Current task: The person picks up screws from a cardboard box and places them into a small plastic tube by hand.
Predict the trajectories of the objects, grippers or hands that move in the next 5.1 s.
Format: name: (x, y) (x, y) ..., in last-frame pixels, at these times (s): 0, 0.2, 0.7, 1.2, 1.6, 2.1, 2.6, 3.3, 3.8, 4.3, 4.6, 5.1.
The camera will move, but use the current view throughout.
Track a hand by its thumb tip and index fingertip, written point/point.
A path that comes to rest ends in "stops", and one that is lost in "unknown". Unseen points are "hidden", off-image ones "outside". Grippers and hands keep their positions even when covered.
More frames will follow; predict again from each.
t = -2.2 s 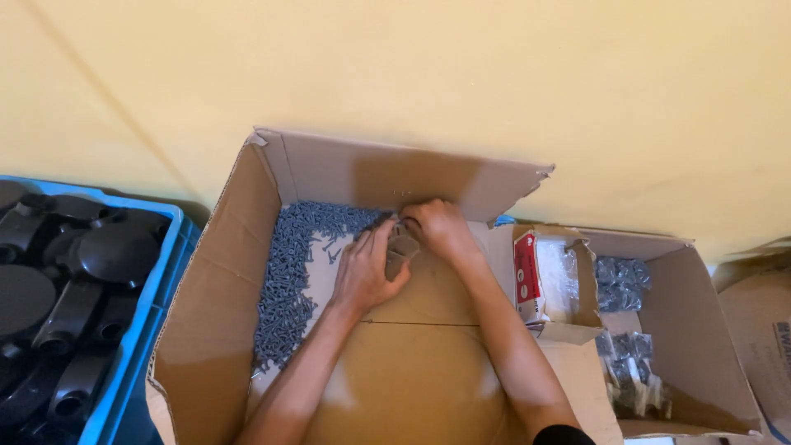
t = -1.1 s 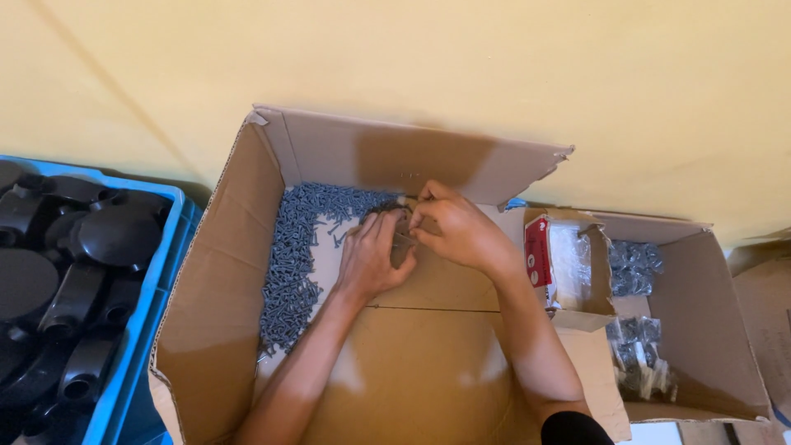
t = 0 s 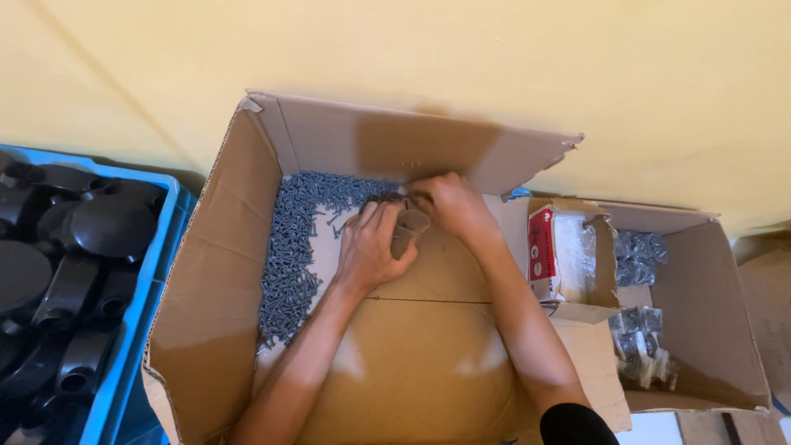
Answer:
left hand: (413, 242)/(404, 208) (412, 240)/(403, 209) (414, 242)/(404, 210) (413, 241)/(402, 211) (411, 242)/(399, 214) (411, 239)/(405, 205) (405, 229)/(407, 223) (405, 231)/(408, 222) (406, 232)/(407, 223) (410, 237)/(407, 222) (410, 239)/(409, 226) (412, 243)/(407, 238)
right hand: (415, 201)/(414, 201) (418, 202)/(418, 202) (423, 212)/(419, 202) (429, 209)/(425, 200) (415, 227)/(409, 216) (425, 204)/(421, 202) (430, 205)/(427, 199) (419, 230)/(422, 227) (430, 216)/(428, 214) (418, 213)/(415, 213) (423, 213)/(415, 209) (433, 192)/(426, 199)

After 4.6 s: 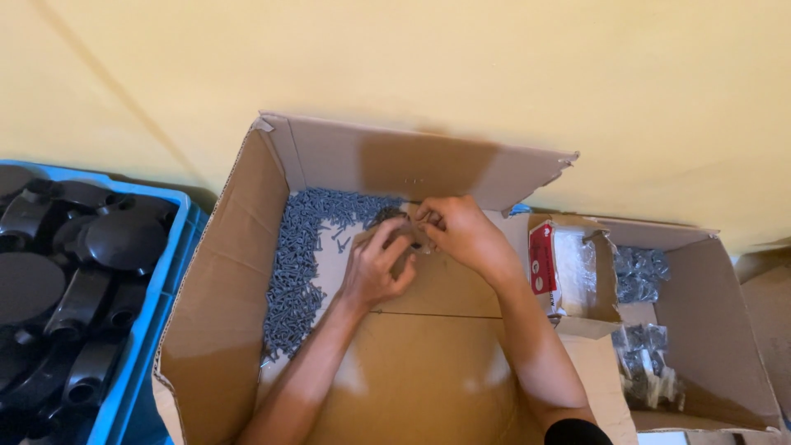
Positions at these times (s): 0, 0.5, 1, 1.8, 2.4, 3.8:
right hand: (425, 228)/(417, 224) (435, 207)/(428, 214) (415, 229)/(405, 225) (429, 232)/(427, 230) (435, 223)/(426, 208) (429, 219)/(425, 215)

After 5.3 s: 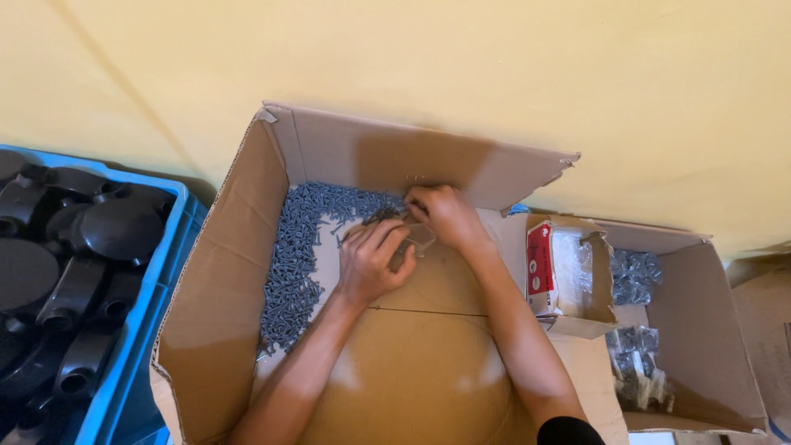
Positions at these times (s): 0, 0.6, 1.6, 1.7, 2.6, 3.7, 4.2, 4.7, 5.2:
right hand: (411, 208)/(412, 208) (457, 217)/(445, 209) (416, 216)/(411, 213) (418, 213)/(412, 207) (431, 216)/(429, 212) (434, 229)/(429, 223) (450, 270)/(456, 260) (445, 265)/(451, 253) (460, 242)/(462, 242)

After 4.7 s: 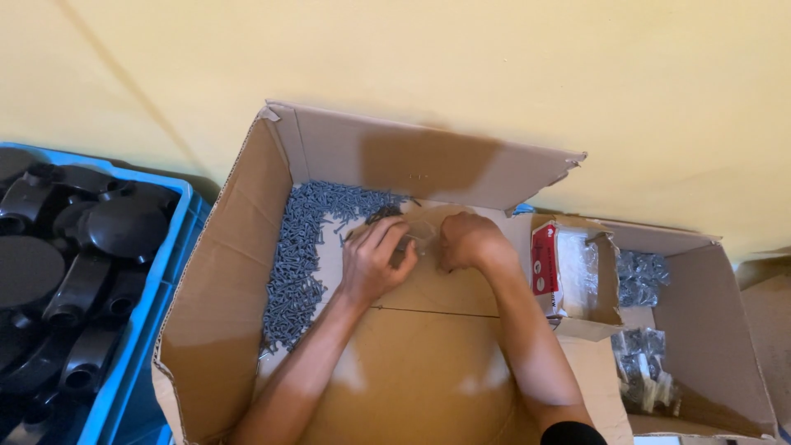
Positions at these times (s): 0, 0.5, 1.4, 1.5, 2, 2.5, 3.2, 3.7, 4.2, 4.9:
small dark screw: (442, 269) (438, 257) (425, 224) hidden hidden hidden hidden hidden hidden hidden
small dark screw: (415, 201) (415, 201) (415, 201) (415, 201) (415, 202) (416, 213) (417, 232) hidden hidden hidden
right hand: (448, 264)/(455, 252) (463, 241)/(466, 241) (431, 223)/(429, 222) (436, 210)/(433, 208) (418, 209)/(411, 203) (419, 220)/(419, 219) (432, 236)/(430, 236) (424, 209)/(418, 205) (417, 213)/(413, 205) (446, 219)/(450, 215)

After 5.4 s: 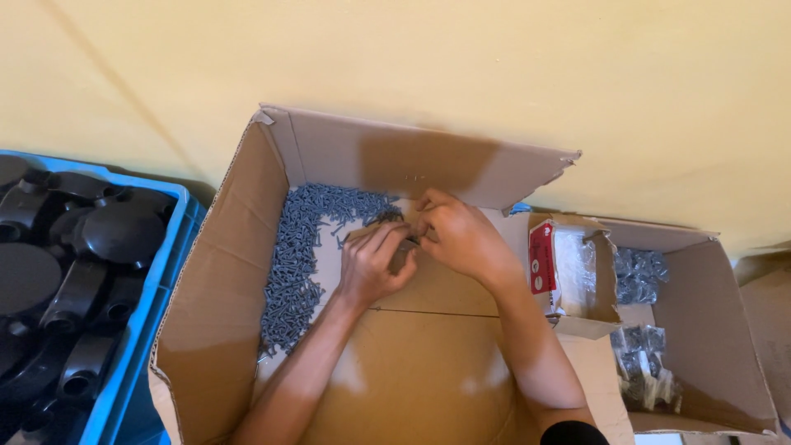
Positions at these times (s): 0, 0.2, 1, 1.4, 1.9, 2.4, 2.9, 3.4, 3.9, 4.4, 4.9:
small clear plastic bag: (408, 245) (407, 247) (416, 242) (415, 242) (415, 243) (415, 242) (414, 242) (407, 237) (409, 241) (414, 252) (427, 276)
left hand: (416, 247)/(414, 232) (415, 247)/(415, 233) (416, 247)/(413, 235) (416, 247)/(414, 236) (415, 247)/(414, 235) (415, 248)/(412, 236) (415, 249)/(413, 235) (409, 250)/(402, 218) (417, 259)/(412, 204) (417, 274)/(413, 217) (433, 293)/(428, 240)
right hand: (420, 241)/(427, 239) (418, 239)/(422, 237) (401, 216)/(401, 215) (407, 213)/(413, 212) (409, 209)/(411, 208) (408, 210)/(406, 205) (414, 212)/(412, 207) (429, 231)/(426, 224) (425, 249)/(425, 252) (433, 258)/(425, 257) (451, 288)/(435, 278)

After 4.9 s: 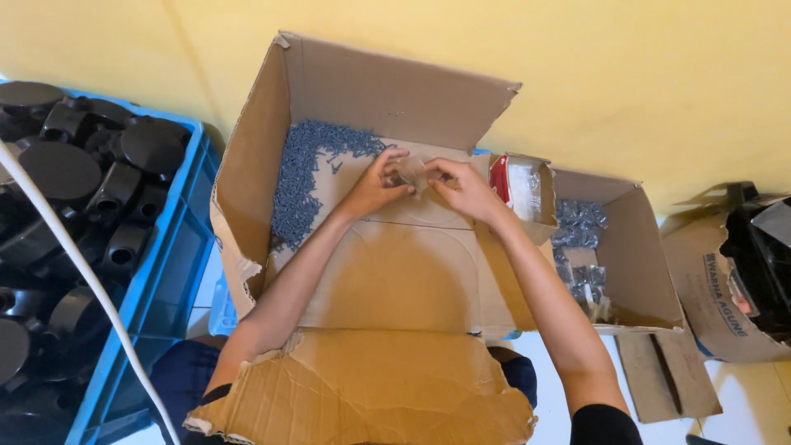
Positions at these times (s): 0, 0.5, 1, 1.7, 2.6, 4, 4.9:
small clear plastic bag: (410, 174) (408, 174) (406, 184) (400, 175) (400, 167) (406, 170) (393, 165)
left hand: (415, 190)/(411, 148) (420, 192)/(413, 158) (414, 204)/(422, 167) (411, 195)/(410, 161) (406, 182)/(407, 146) (414, 178)/(409, 166) (411, 183)/(400, 167)
right hand: (429, 181)/(417, 172) (424, 180)/(416, 179) (424, 191)/(421, 193) (426, 141)/(416, 137) (405, 152)/(407, 139) (611, 220)/(639, 218) (401, 154)/(394, 151)

